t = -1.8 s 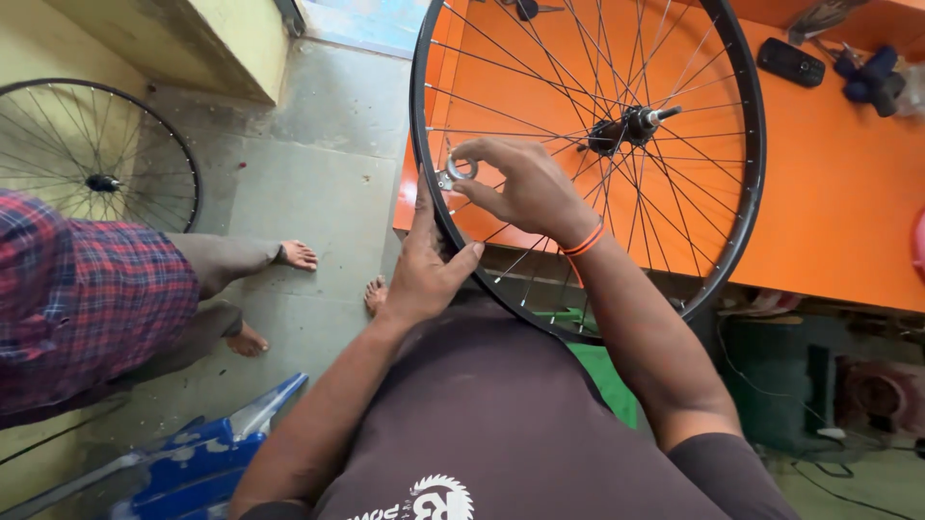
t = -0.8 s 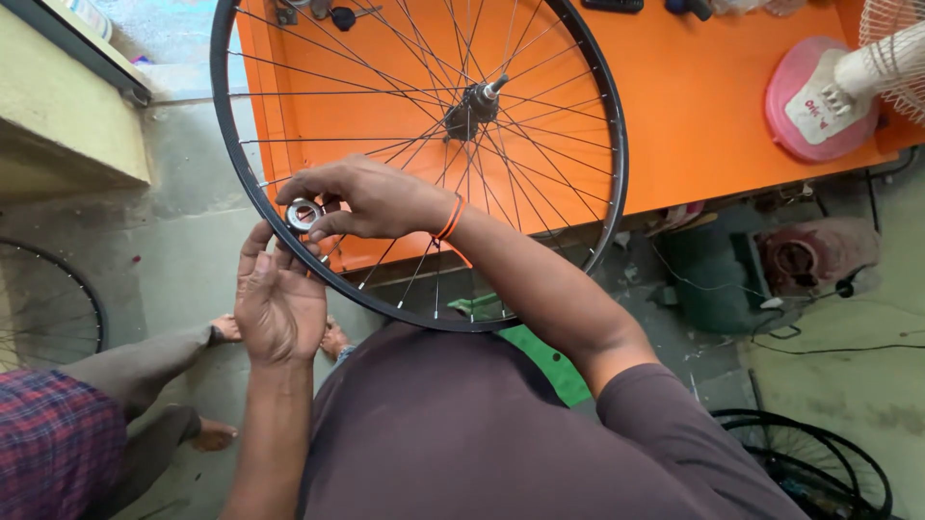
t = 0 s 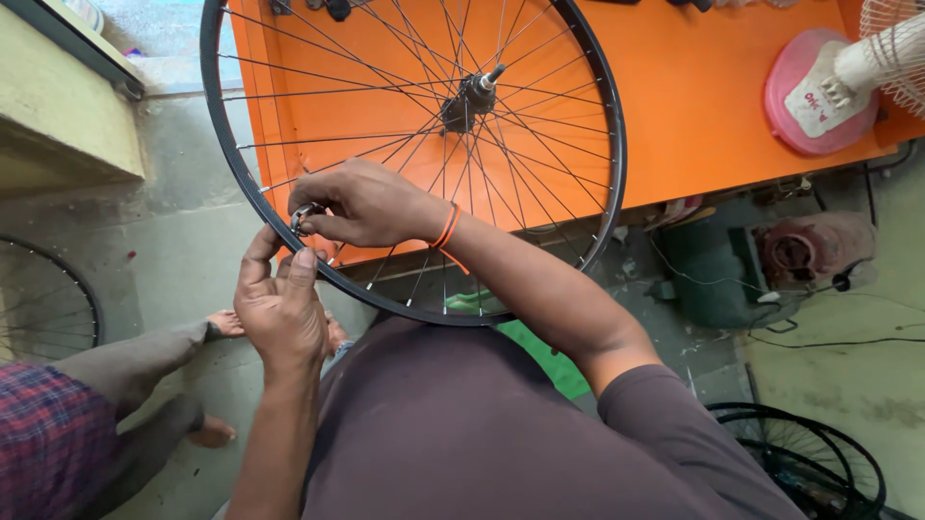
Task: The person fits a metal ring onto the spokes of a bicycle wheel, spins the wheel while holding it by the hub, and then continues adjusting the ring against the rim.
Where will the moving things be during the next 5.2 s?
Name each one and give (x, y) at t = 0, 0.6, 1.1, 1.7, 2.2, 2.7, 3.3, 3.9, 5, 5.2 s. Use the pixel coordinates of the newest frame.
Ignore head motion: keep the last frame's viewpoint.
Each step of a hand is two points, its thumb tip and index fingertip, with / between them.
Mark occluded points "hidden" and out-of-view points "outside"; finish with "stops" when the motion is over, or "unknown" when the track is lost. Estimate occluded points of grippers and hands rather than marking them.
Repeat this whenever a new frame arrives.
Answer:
round metal spoke wrench ring: (303, 218) (306, 220) (300, 218) (296, 212) (276, 187) (304, 213) (312, 210) (311, 217) (312, 203) (301, 209)
black spoked bicycle wheel: (434, 110) (439, 113) (436, 122) (441, 122) (440, 119) (434, 125) stops
left hand: (307, 253)/(282, 224) (320, 258)/(285, 221) (364, 280)/(291, 222) (355, 278)/(272, 224) (347, 265)/(272, 212) (369, 276)/(296, 222) (373, 277)/(292, 223) (369, 279)/(290, 223) stops
right hand: (307, 226)/(304, 214) (309, 225)/(300, 212) (305, 223)/(292, 211) (298, 220)/(300, 202) (288, 202)/(294, 189) (310, 228)/(297, 197) (308, 219)/(305, 196) (303, 227)/(299, 197) (318, 223)/(301, 189) (309, 227)/(293, 195)

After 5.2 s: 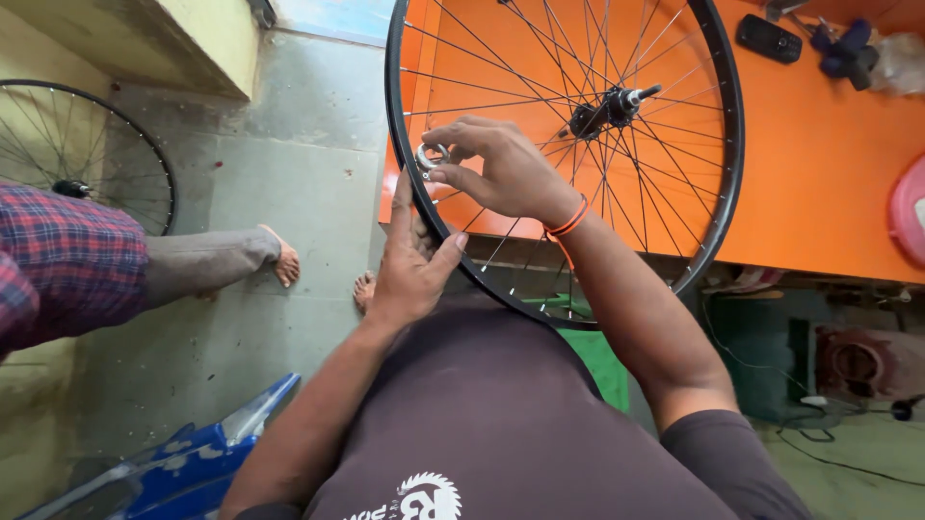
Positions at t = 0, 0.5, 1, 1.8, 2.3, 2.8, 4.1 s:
round metal spoke wrench ring: (432, 156) (429, 165) (427, 168) (430, 136) (430, 172) (427, 174) (419, 163)
black spoked bicycle wheel: (578, 118) (575, 124) (578, 126) (569, 127) (559, 124) (556, 126) (565, 125)
left hand: (460, 238)/(404, 166) (454, 237)/(398, 167) (452, 236)/(400, 167) (461, 242)/(403, 167) (443, 228)/(401, 170) (446, 237)/(402, 173) (463, 249)/(405, 177)
right hand: (434, 175)/(429, 141) (431, 184)/(434, 158) (418, 173)/(429, 159) (430, 144)/(445, 143) (429, 190)/(427, 157) (429, 196)/(424, 156) (424, 187)/(426, 161)

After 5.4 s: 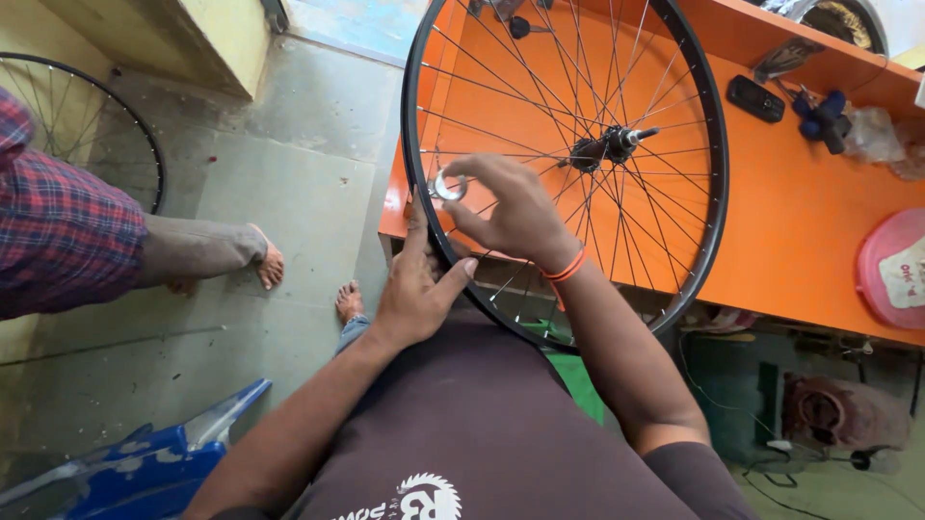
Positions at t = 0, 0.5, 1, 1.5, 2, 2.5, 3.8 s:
left hand: (469, 265)/(415, 189) (466, 260)/(415, 184) (465, 260)/(418, 185) (464, 259)/(413, 183) (464, 260)/(414, 185) (465, 260)/(421, 182) (467, 255)/(425, 170)
right hand: (452, 199)/(454, 169) (436, 206)/(430, 185) (439, 205)/(434, 187) (445, 192)/(443, 176) (447, 195)/(438, 182) (433, 200)/(439, 172) (444, 183)/(453, 170)

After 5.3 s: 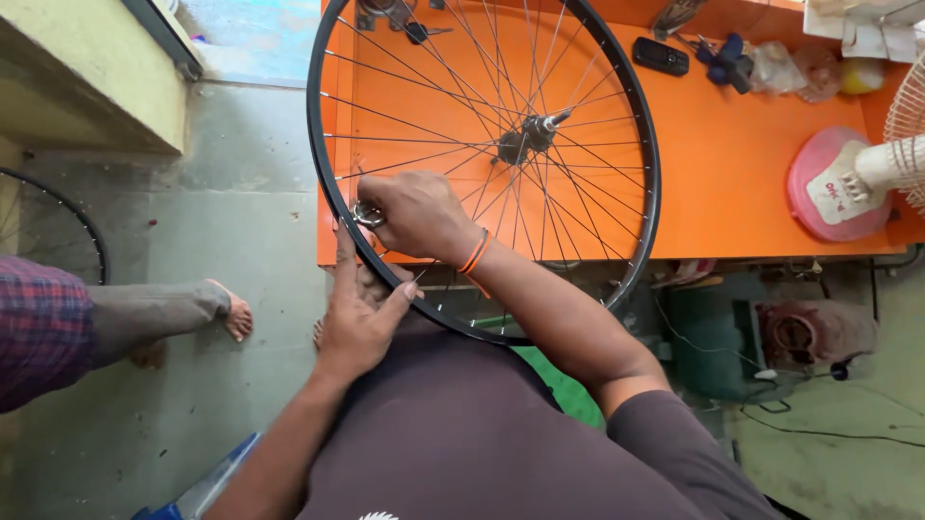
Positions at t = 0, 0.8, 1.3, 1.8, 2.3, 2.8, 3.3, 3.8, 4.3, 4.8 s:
round metal spoke wrench ring: (367, 215) (361, 208) (370, 159) (365, 208) (369, 216) (365, 212) (356, 205) (376, 193) (370, 218) (363, 219)
left hand: (407, 288)/(342, 220) (412, 291)/(348, 230) (398, 276)/(343, 218) (391, 272)/(341, 217) (391, 272)/(341, 219) (398, 276)/(336, 219) (417, 288)/(347, 226) (403, 281)/(346, 223) (407, 288)/(341, 224) (400, 284)/(339, 220)
right hand: (363, 216)/(366, 196) (366, 223)/(367, 196) (369, 183)/(378, 171) (369, 229)/(356, 197) (369, 224)/(371, 209) (358, 222)/(358, 194) (368, 224)/(375, 210) (375, 207)/(378, 190) (369, 237)/(351, 207) (379, 242)/(374, 221)

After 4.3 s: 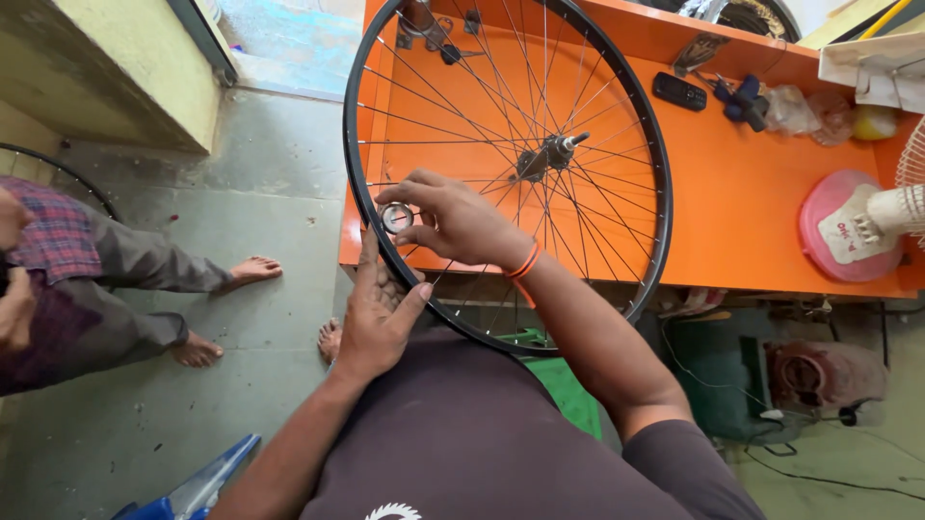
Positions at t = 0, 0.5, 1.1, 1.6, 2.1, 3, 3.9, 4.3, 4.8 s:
left hand: (426, 289)/(368, 223) (419, 285)/(366, 218) (437, 302)/(372, 227) (435, 302)/(369, 224) (429, 295)/(366, 224) (408, 275)/(368, 221) (404, 273)/(368, 220) (405, 272)/(368, 216) (435, 299)/(373, 229)
right hand: (395, 236)/(381, 206) (404, 242)/(402, 221) (399, 227)/(400, 206) (384, 222)/(389, 189) (391, 222)/(389, 205) (392, 225)/(394, 201) (386, 222)/(387, 209) (389, 229)/(393, 206) (401, 227)/(395, 203)

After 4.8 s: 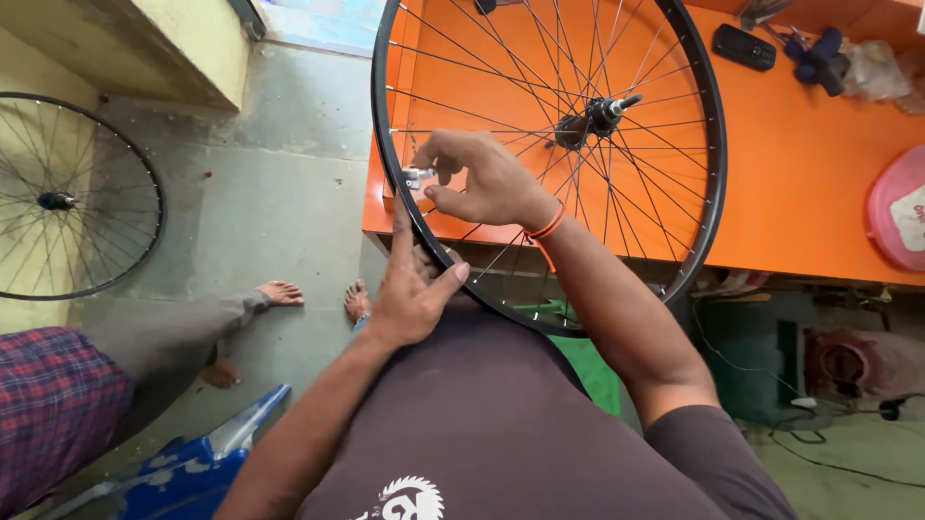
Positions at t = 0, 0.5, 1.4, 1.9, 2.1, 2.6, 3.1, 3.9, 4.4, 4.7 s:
round metal spoke wrench ring: (419, 175) (437, 136) (425, 184) (417, 182) (416, 178) (420, 171) (408, 161) (427, 186) (425, 189) (418, 189)
black spoked bicycle wheel: (561, 129) (562, 133) (560, 130) (556, 130) (555, 130) (562, 136) (552, 142) (553, 138) (555, 138) (546, 146)
left hand: (461, 268)/(399, 192) (445, 254)/(392, 188) (461, 272)/(396, 194) (453, 260)/(392, 187) (451, 258)/(394, 186) (464, 271)/(400, 192) (451, 260)/(396, 184) (454, 262)/(397, 186) (447, 259)/(395, 188) (445, 259)/(396, 186)
right hand: (429, 191)/(423, 165) (432, 163)/(443, 147) (426, 209)/(424, 168) (430, 203)/(426, 176) (421, 200)/(427, 182) (420, 172)/(426, 163) (410, 174)/(417, 156) (430, 204)/(417, 172) (421, 198)/(425, 185) (429, 211)/(431, 191)

